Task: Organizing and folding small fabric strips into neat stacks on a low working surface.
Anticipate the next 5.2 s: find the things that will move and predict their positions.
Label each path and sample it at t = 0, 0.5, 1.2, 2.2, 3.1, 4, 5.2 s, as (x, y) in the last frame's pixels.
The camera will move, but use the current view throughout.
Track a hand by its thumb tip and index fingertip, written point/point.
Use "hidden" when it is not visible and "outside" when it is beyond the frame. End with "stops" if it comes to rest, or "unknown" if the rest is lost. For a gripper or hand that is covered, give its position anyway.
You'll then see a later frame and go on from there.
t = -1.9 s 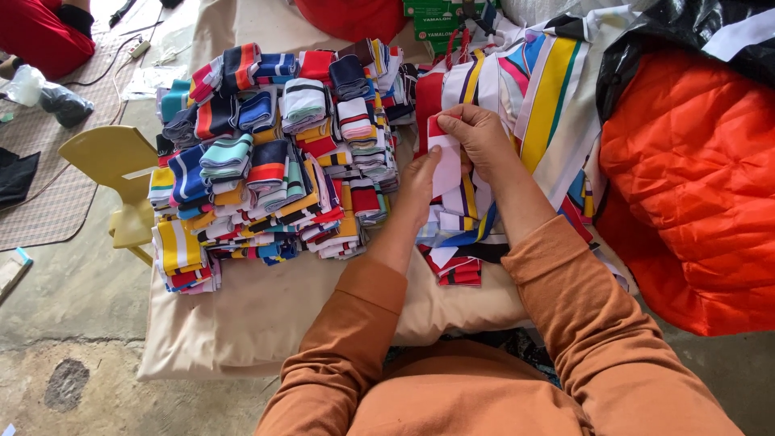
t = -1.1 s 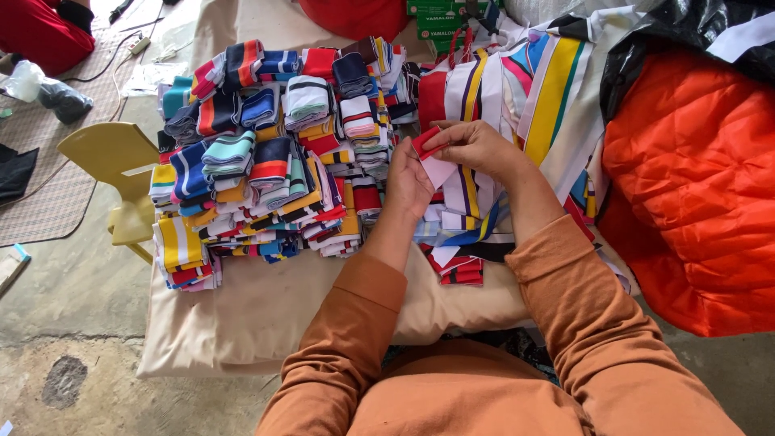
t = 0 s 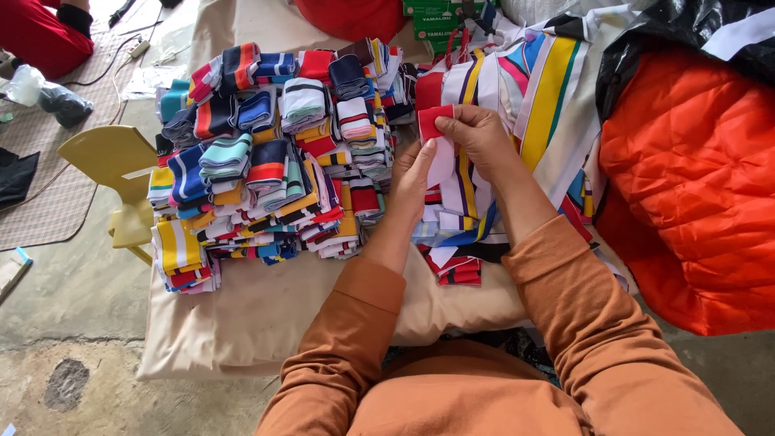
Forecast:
red and white fabric strip: (438, 139) (435, 141) (434, 146) (435, 146) (432, 156) (458, 136) (440, 153)
left hand: (432, 143)/(438, 131) (434, 140)/(442, 146) (425, 143)/(436, 147) (434, 140)/(439, 146) (418, 141)/(429, 136) (451, 159)/(460, 139) (432, 136)/(439, 149)
right hand: (430, 116)/(431, 118) (431, 116)/(433, 121) (430, 122)/(434, 122) (431, 124)/(434, 121) (437, 144)/(426, 137) (461, 90)/(457, 93) (433, 116)/(431, 120)

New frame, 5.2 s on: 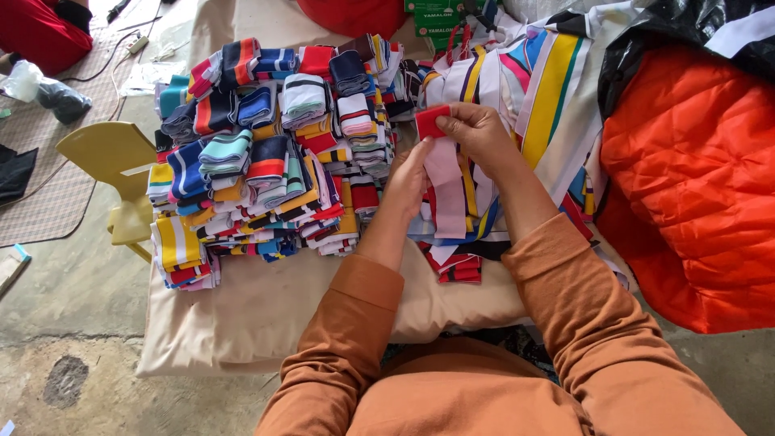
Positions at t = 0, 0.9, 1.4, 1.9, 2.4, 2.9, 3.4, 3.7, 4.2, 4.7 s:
left hand: (432, 134)/(440, 147) (415, 134)/(426, 132) (421, 134)/(423, 114) (433, 139)/(440, 134) (425, 139)/(429, 141) (418, 131)/(421, 138) (421, 131)/(425, 124) (423, 131)/(427, 123) (440, 135)/(442, 144) (424, 137)/(427, 139)
right hand: (433, 114)/(431, 118) (443, 134)/(420, 109) (428, 132)/(417, 132) (440, 118)/(433, 115) (433, 136)/(423, 129) (446, 143)/(422, 127) (434, 124)/(426, 127) (433, 123)/(431, 125) (437, 121)/(437, 124) (437, 142)/(429, 135)

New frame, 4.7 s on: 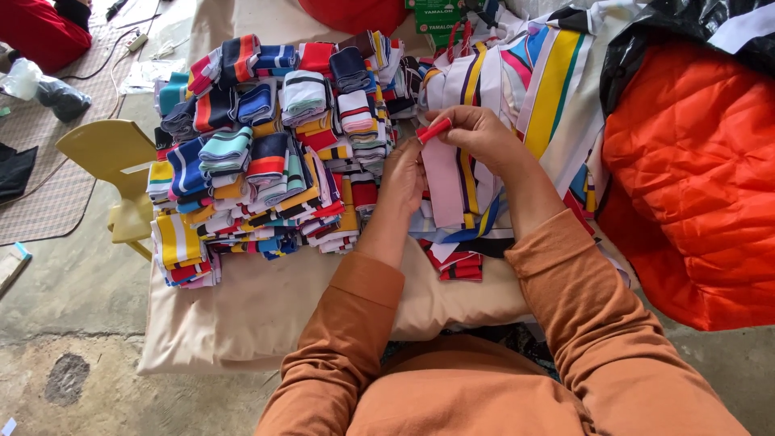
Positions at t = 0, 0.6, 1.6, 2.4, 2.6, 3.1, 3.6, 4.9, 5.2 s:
left hand: (426, 134)/(429, 136) (416, 129)/(423, 129) (436, 135)/(441, 144) (417, 135)/(428, 135) (420, 133)/(429, 133) (425, 133)/(434, 132) (429, 136)/(436, 146) (420, 131)/(431, 127) (432, 133)/(440, 146)
right hand: (438, 139)/(431, 132) (448, 129)/(430, 110) (434, 117)/(440, 123) (448, 152)/(425, 135) (453, 117)/(436, 104) (442, 118)/(442, 123) (429, 129)/(435, 129) (436, 124)/(438, 127) (436, 120)/(441, 125)

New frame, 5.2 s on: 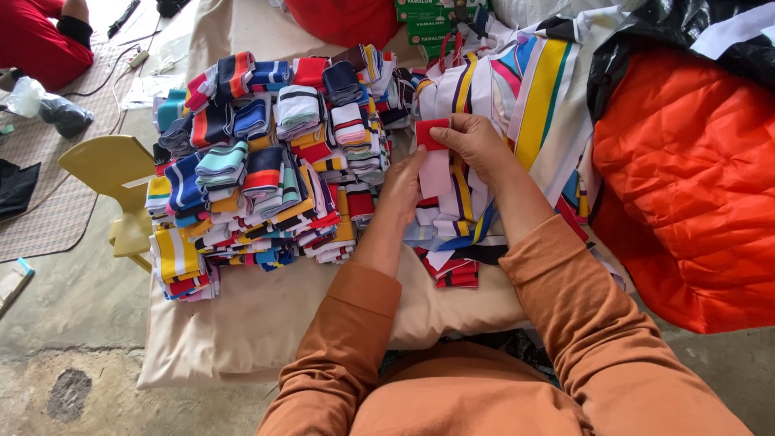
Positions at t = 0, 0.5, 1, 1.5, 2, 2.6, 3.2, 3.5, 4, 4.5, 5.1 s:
left hand: (425, 141)/(433, 154) (402, 137)/(424, 147) (410, 140)/(419, 143) (404, 140)/(415, 137) (402, 142)/(415, 137) (406, 138)/(422, 129) (431, 145)/(435, 144) (435, 150)/(439, 148) (418, 144)/(422, 156) (413, 140)/(417, 151) (415, 143)/(424, 135)
right hand: (427, 129)/(432, 134) (426, 150)/(422, 139) (441, 154)/(416, 130) (419, 137)/(425, 106) (413, 151)/(427, 106) (425, 131)/(425, 130) (434, 121)/(434, 122) (436, 121)/(437, 122) (428, 140)/(425, 130) (445, 148)/(423, 130) (438, 131)/(428, 127)

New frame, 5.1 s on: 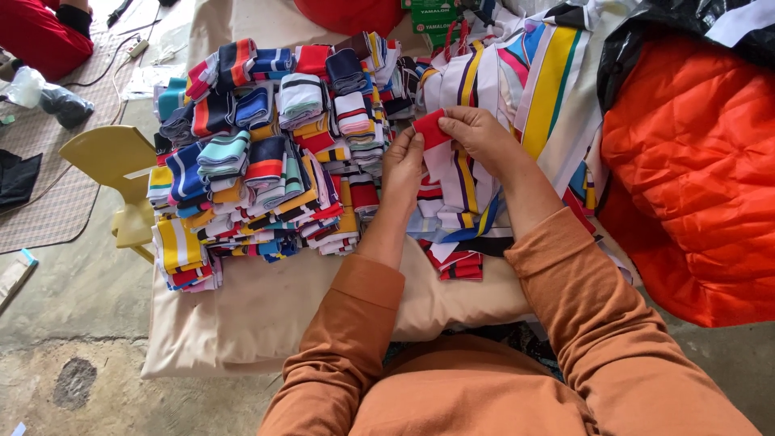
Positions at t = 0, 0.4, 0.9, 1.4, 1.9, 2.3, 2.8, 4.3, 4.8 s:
left hand: (418, 133)/(427, 125) (416, 136)/(424, 126) (413, 135)/(418, 120) (406, 122)/(442, 135) (401, 123)/(432, 132) (421, 133)/(426, 126) (428, 133)/(432, 122) (425, 139)/(410, 116) (429, 138)/(435, 133)
right hand: (441, 121)/(431, 117) (433, 124)/(421, 112) (427, 127)/(421, 121) (436, 114)/(433, 112) (438, 137)/(428, 128) (450, 122)/(430, 104) (437, 131)/(434, 125) (434, 135)/(427, 125) (432, 137)/(429, 132)

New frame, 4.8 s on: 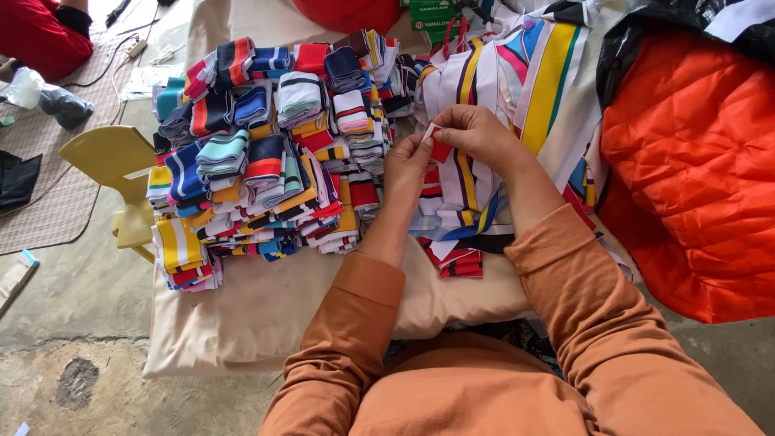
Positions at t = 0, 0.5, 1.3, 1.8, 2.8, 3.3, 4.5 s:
red and white fabric strip: (437, 142) (424, 137) (358, 182) stops
left hand: (429, 138)/(435, 132) (464, 167)/(463, 158) (475, 176)/(466, 135) (476, 172)/(467, 134) (476, 176)/(468, 137) (475, 174)/(467, 137) (473, 175)/(464, 132)
right hand: (431, 137)/(428, 132) (423, 126)/(420, 123) (352, 172)/(349, 172) (356, 176)/(354, 168) (361, 179)/(358, 178) (386, 273)/(353, 298) (402, 127)/(402, 133)

